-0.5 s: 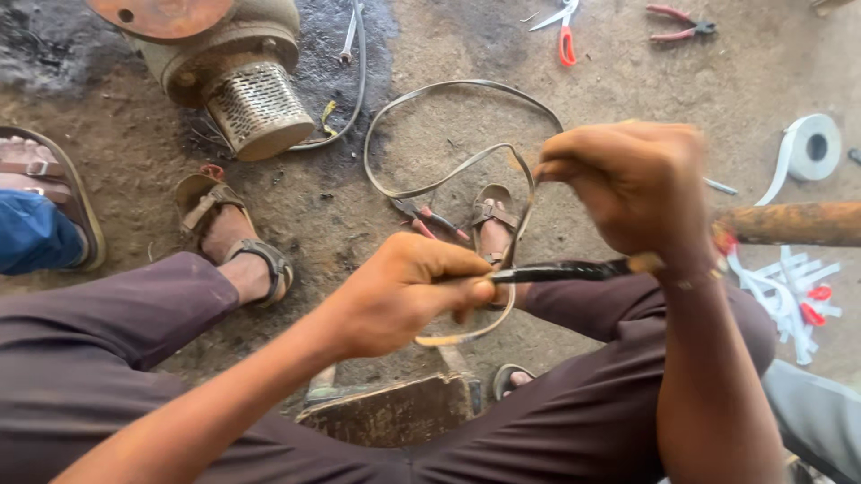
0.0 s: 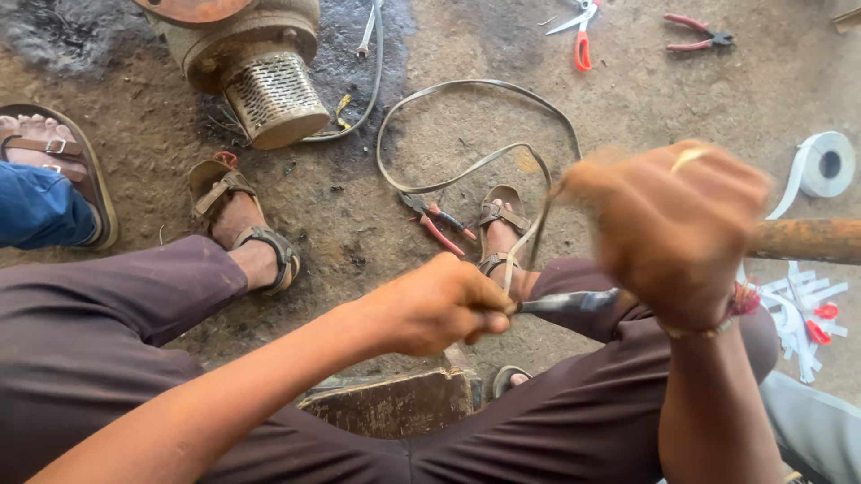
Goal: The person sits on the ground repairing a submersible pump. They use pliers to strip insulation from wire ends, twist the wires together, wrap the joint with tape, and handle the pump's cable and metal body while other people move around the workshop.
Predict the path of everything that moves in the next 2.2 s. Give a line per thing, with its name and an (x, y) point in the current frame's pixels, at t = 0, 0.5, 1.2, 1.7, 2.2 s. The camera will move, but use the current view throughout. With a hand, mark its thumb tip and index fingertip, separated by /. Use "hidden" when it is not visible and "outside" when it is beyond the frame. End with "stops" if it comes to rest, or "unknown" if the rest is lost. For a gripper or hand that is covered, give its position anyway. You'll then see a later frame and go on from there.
grey cable with black taped end: (476, 164) (489, 160) (473, 160) (468, 162) (453, 162)
left hand: (476, 332)/(470, 339) (466, 246)/(476, 233) (475, 279)/(480, 266) (468, 274)/(469, 265) (426, 182)/(425, 192)
right hand: (607, 146)/(583, 167) (610, 166)/(613, 129) (497, 260)/(515, 245) (497, 256)/(504, 251) (464, 301)/(473, 287)

